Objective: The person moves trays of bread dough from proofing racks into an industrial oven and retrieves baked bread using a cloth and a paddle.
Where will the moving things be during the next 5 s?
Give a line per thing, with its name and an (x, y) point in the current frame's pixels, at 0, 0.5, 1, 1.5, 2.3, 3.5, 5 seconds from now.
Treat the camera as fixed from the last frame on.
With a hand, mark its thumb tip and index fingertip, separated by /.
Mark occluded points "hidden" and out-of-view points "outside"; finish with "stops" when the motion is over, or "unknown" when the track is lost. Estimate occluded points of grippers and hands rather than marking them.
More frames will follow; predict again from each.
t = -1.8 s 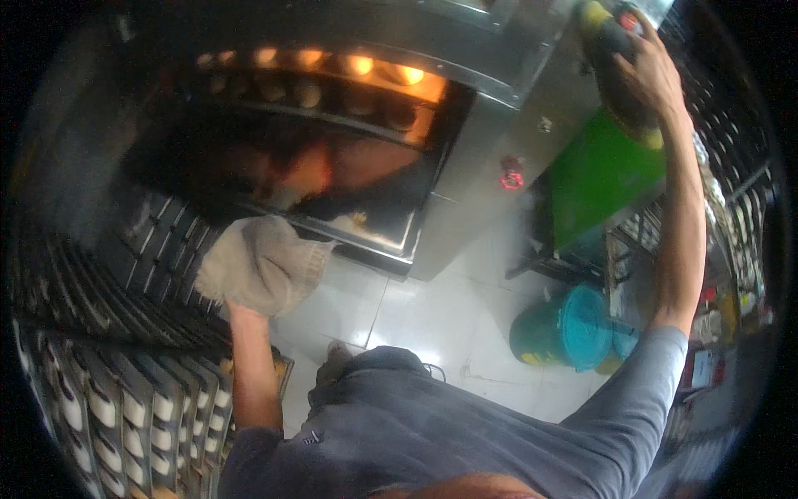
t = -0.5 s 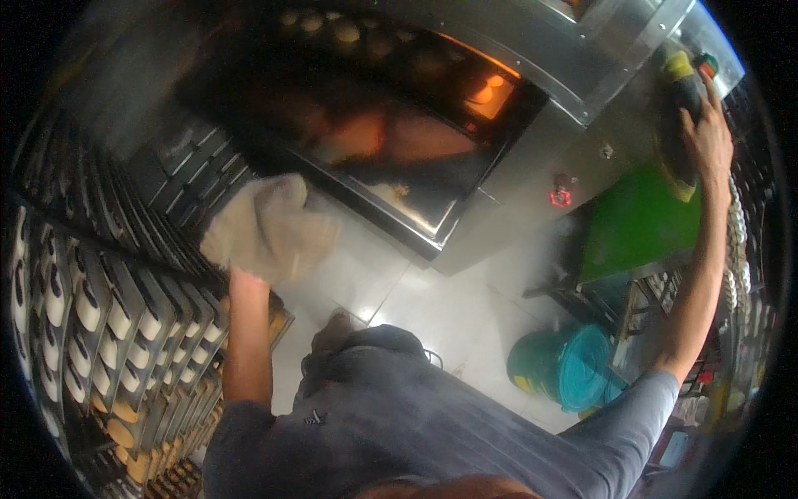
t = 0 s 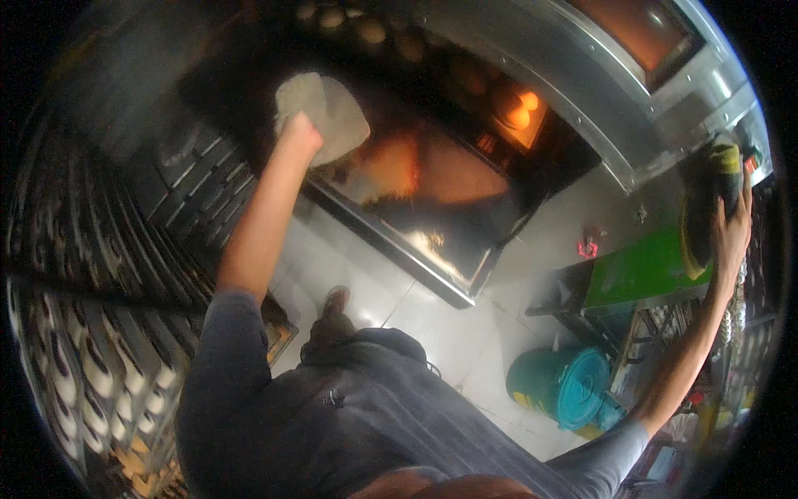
beige cloth: (324, 116) (373, 62) (388, 65) (375, 66) (247, 161) (324, 319) outside
round black pot holder with yellow rim: (708, 202) (629, 261) (491, 134) (487, 128) (473, 123) (520, 313) (504, 475)
metal tray of six baked loaves: (389, 40) (392, 48) (407, 51) (392, 50) (291, 92) (305, 311) outside
metal tray of six baked loaves: (496, 97) (496, 97) (516, 129) (509, 130) (490, 104) (449, 239) (431, 477)
left hand: (302, 86)/(315, 83) (372, 39)/(374, 51) (393, 35)/(391, 44) (389, 49)/(382, 48) (280, 158)/(267, 146) (344, 321)/(333, 318) outside
right hand: (726, 194)/(735, 171) (651, 266)/(652, 267) (510, 127)/(499, 122) (497, 121)/(493, 128) (488, 119)/(484, 112) (535, 319)/(530, 293) (522, 482)/(514, 467)

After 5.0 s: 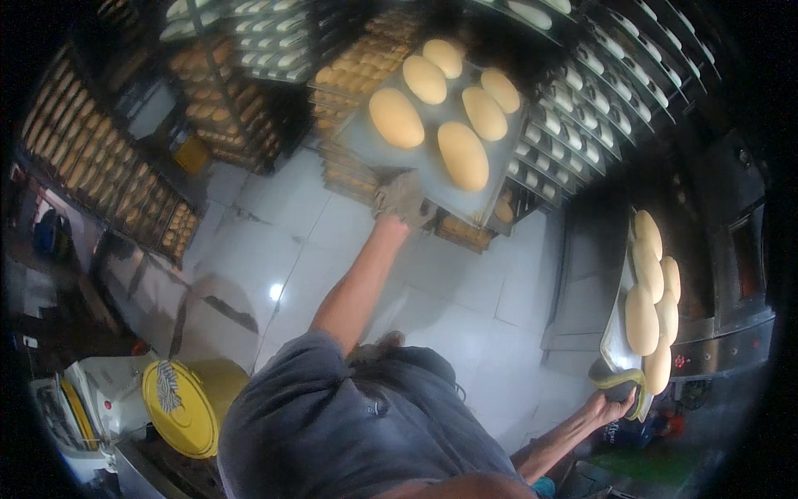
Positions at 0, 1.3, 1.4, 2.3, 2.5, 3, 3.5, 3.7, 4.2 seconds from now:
beige cloth: (403, 200) (417, 191) (409, 183) (360, 166) (375, 185) (512, 227) (603, 229) (634, 221) (657, 176)
round black pot holder with yellow rim: (620, 383) (501, 309) (493, 293) (459, 123) (467, 111) (572, 167) (682, 274) (678, 275) (657, 277)
metal tray of six baked loaves: (436, 122) (450, 54) (450, 54) hidden hidden hidden hidden hidden hidden
metal tray of six baked loaves: (643, 306) (501, 179) (492, 168) (472, 67) (482, 58) stops
left hand: (431, 200)/(420, 185) (442, 204)/(452, 187) (427, 193)/(436, 176) (366, 167)/(365, 156) (385, 193)/(383, 180) (525, 235)/(535, 232) (613, 240)/(618, 237) (640, 235)/(645, 226) (660, 164)/(663, 170)
right hand: (635, 388)/(636, 375) (528, 311)/(529, 297) (515, 288)/(516, 276) (474, 109)/(471, 108) (473, 98)/(467, 100) (584, 164)/(576, 166) (687, 270)/(687, 275) (668, 279)/(676, 277) (654, 280)/(660, 283)

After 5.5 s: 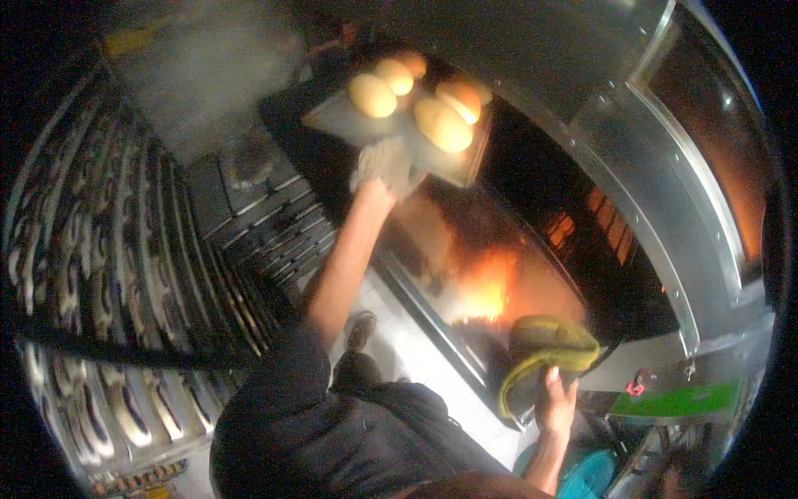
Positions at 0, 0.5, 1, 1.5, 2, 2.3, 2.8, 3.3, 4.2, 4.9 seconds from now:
beige cloth: (389, 166) (352, 448) outside outside outside outside (167, 467) outside (308, 434) outside
round black pot holder with yellow rim: (545, 359) (521, 424) outside outside outside (177, 498) outside (422, 497) (571, 431) (519, 321)
metal tray of six baked loaves: (409, 115) (416, 417) outside outside outside outside (101, 430) (118, 441) stops
left hand: (423, 171)/(407, 152) (395, 457)/(380, 437) outside outside outside outside (161, 473)/(162, 466) outside (318, 447)/(314, 440) outside
right hand: (553, 368)/(558, 353) (554, 409)/(534, 396) outside outside outside/(174, 497) (157, 483)/(160, 477) outside (431, 490)/(428, 473) (551, 427)/(564, 406) (502, 307)/(523, 288)

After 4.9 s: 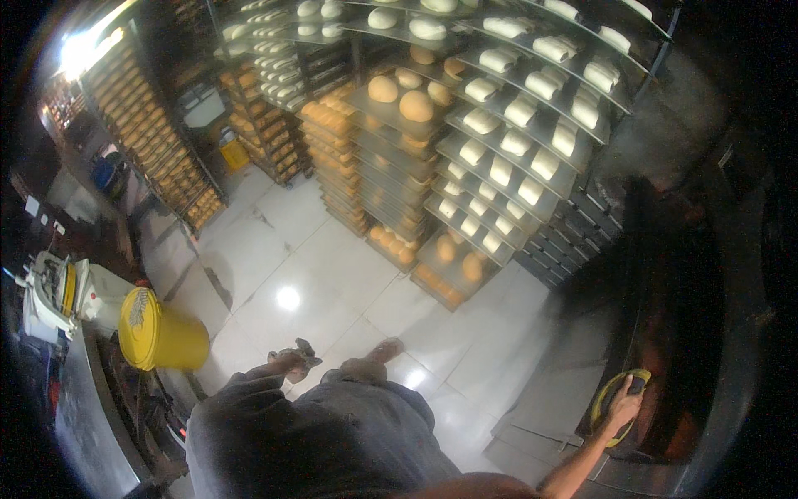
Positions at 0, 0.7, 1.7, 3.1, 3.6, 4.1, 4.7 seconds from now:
beige cloth: (297, 358) (354, 161) (280, 89) (556, 287) (653, 331) (659, 386) (637, 395)
metal tray of six raw dough loaves: (439, 5) (439, 5) (338, 49) (649, 344) (689, 359) (672, 417) (685, 436)
left hand: (314, 363)/(312, 360) (355, 175)/(358, 169) (281, 76)/(297, 70) (565, 285)/(574, 291) (665, 330)/(662, 339) (681, 381)/(678, 387) (625, 381)/(621, 387)
right hand: (629, 380)/(635, 394) (595, 396)/(609, 402) (404, 93)/(408, 92) (583, 440)/(595, 427) (651, 411)/(650, 409) (635, 428)/(627, 428) (602, 414)/(607, 395)

